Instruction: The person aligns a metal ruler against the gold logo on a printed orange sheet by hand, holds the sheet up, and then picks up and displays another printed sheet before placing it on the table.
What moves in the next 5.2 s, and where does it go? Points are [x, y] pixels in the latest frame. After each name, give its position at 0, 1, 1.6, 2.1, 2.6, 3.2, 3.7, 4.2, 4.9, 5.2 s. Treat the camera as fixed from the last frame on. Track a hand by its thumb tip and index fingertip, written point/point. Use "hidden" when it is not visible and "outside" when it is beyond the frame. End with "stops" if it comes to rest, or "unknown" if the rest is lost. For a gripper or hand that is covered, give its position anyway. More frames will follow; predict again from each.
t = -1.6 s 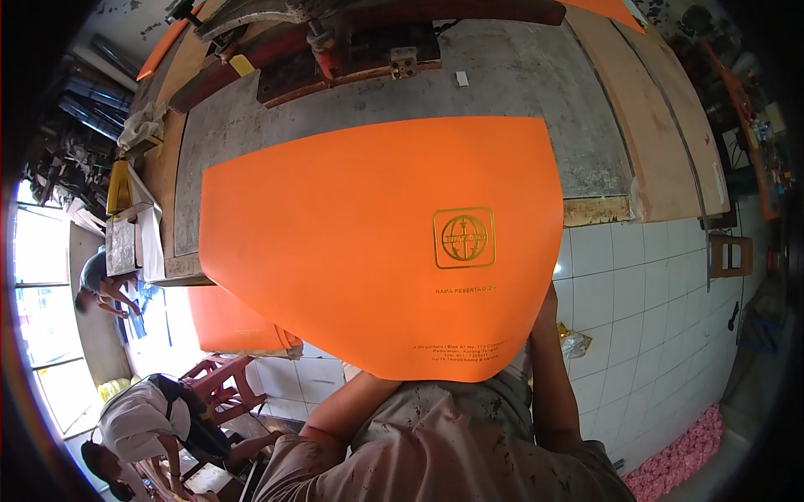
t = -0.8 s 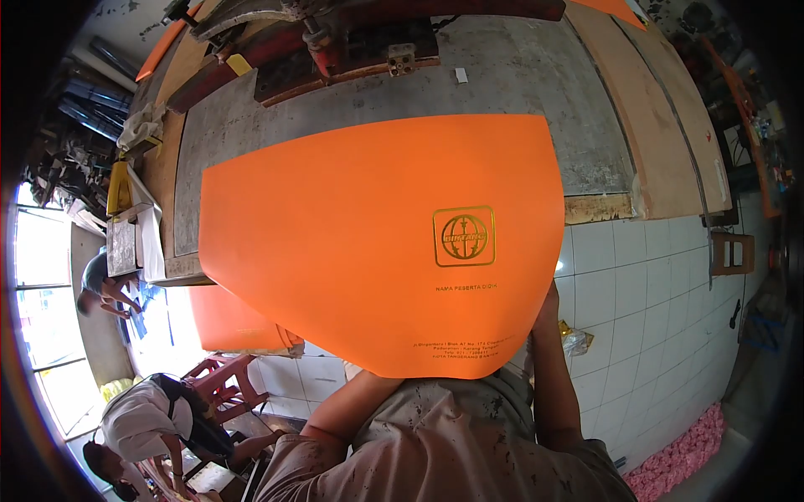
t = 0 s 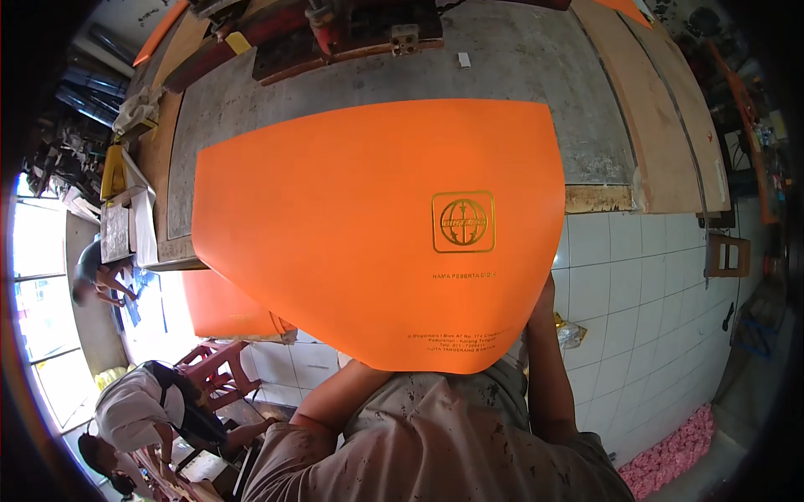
orange sheet with gold logo: [379, 221] hidden hidden [381, 244] [381, 270] hidden hidden hidden hidden hidden
right hand: [538, 259]/[525, 252] [482, 491]/[402, 434] [463, 341]/[457, 298] [543, 287]/[555, 239] [563, 272]/[567, 221] unknown

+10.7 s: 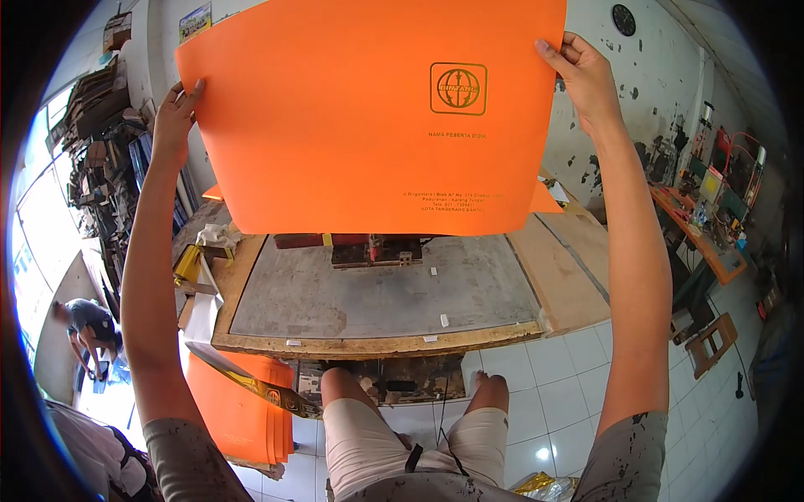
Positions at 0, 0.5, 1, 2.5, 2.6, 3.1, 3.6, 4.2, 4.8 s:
orange sheet with gold logo: [373, 110] [374, 112] [375, 111] [368, 67] [370, 59] [372, 48] [371, 50] [373, 58] [369, 69]
left hand: [202, 82]/[200, 80] [203, 82]/[201, 82] [204, 82]/[202, 81] [199, 38]/[191, 41] [198, 28]/[190, 32] [193, 15]/[186, 18] [192, 18]/[186, 22] [197, 25]/[193, 30] [198, 38]/[196, 41]
right hand: [540, 45]/[537, 38] [540, 47]/[536, 40] [540, 48]/[537, 41] outside outside outside outside outside outside/[537, 1]

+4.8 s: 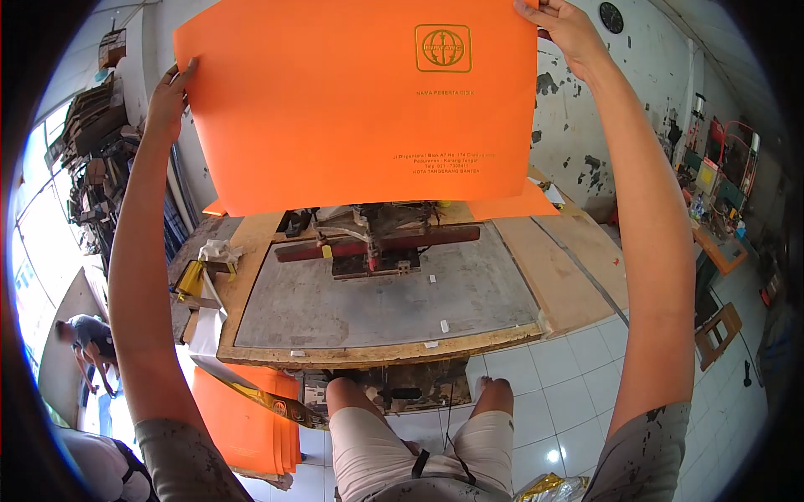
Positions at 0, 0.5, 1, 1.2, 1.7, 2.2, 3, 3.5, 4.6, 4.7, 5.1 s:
orange sheet with gold logo: [359, 85] [360, 90] [364, 92] [365, 93] [365, 98] [362, 105] [354, 191] [420, 330] [415, 342] stops
long metal ruler: [572, 256] [572, 256] [572, 256] [572, 256] [572, 256] [572, 256] [572, 256] [572, 256] [528, 191] [513, 193] [496, 194]
left hand: [194, 60]/[192, 62] [195, 63]/[192, 64] [199, 64]/[196, 65] [199, 64]/[198, 67] [200, 68]/[200, 70] [196, 77]/[197, 78] [166, 184]/[171, 174] [283, 309]/[286, 306] [308, 333]/[311, 331] stops
right hand: [518, 4]/[517, 8] [519, 10]/[518, 11] [523, 11]/[521, 13] [524, 11]/[522, 13] [524, 15]/[522, 17] [523, 27]/[521, 23] [527, 137]/[522, 124] [526, 257]/[525, 247] [557, 240]/[562, 243] [537, 228]/[541, 226] [513, 241]/[516, 234]

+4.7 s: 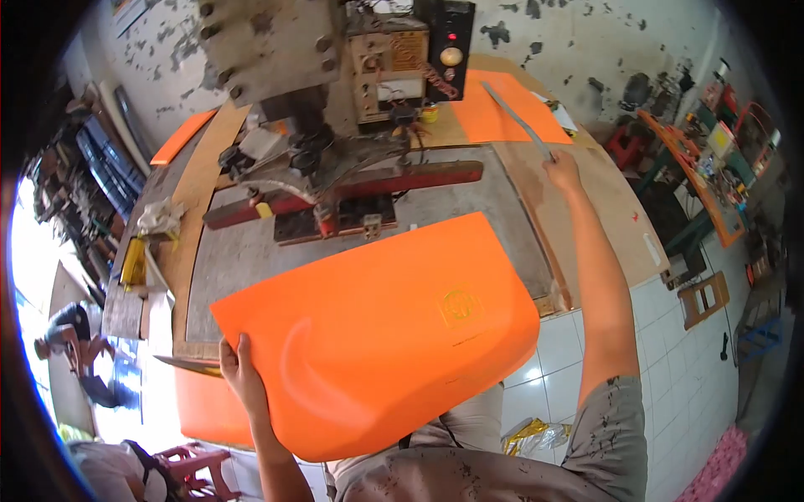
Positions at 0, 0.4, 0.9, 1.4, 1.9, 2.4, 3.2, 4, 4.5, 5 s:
orange sheet with gold logo: [377, 333] [373, 334] [354, 339] [314, 334] [243, 286] [201, 209] [190, 151] [213, 125] [136, 263] [126, 344]
left hand: [241, 336]/[245, 331] [241, 335]/[244, 332] [229, 340]/[220, 329] [137, 304]/[131, 284] [60, 255]/[66, 225] [33, 207]/[43, 184] unknown
right hand: [542, 162]/[547, 160] [513, 182]/[517, 171] [498, 278]/[509, 245] [597, 257]/[592, 218] [688, 171]/[669, 135] [740, 104]/[713, 71] unknown

